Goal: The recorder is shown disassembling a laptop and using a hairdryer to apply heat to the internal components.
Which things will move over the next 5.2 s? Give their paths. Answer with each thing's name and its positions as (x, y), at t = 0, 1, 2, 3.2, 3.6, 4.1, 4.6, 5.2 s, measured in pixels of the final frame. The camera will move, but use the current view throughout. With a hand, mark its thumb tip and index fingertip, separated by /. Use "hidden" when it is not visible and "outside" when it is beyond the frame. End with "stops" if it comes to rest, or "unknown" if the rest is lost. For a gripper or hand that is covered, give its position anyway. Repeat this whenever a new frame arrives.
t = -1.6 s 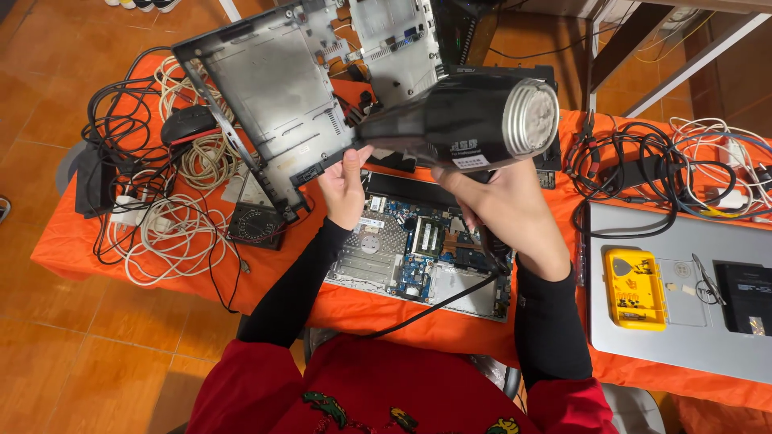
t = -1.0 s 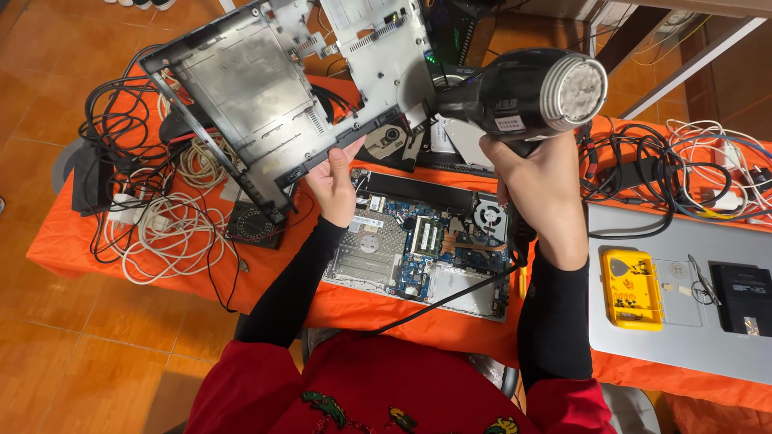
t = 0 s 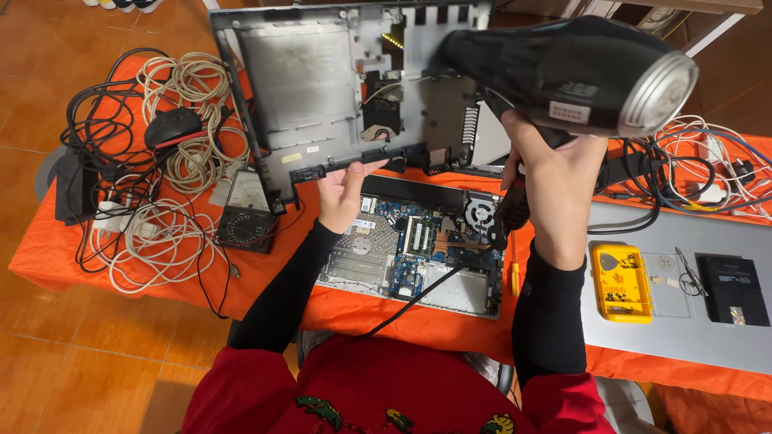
black hair dryer: (573, 78) (510, 100) (581, 250) (701, 327) (668, 300) (624, 299) (588, 302) (598, 313)
black and grey laptop bottom case: (350, 94) (399, 123) (427, 87) (639, 165) stops
left hand: (359, 160)/(367, 140) (397, 189)/(414, 185) (401, 149)/(403, 126) (461, 241)/(473, 216) (362, 225)/(363, 213) (390, 135)/(392, 118) (389, 143)/(387, 126) (382, 142)/(373, 119)
right hand: (509, 116)/(529, 104) (459, 146)/(466, 143) (543, 279)/(538, 251) (648, 337)/(652, 321) (629, 319)/(629, 307) (586, 312)/(588, 314) (563, 324)/(569, 309) (550, 321)/(559, 324)

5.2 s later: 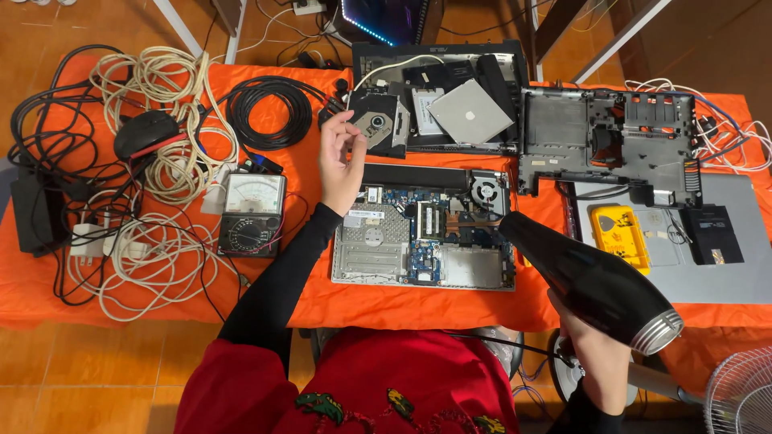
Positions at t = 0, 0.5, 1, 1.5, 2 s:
black hair dryer: (595, 286) (604, 290) (591, 280) (614, 293) (608, 301)
right hand: (551, 299)/(559, 301) (561, 308)/(569, 311) (553, 298)/(563, 303) (576, 315)/(583, 322) (577, 317)/(588, 314)

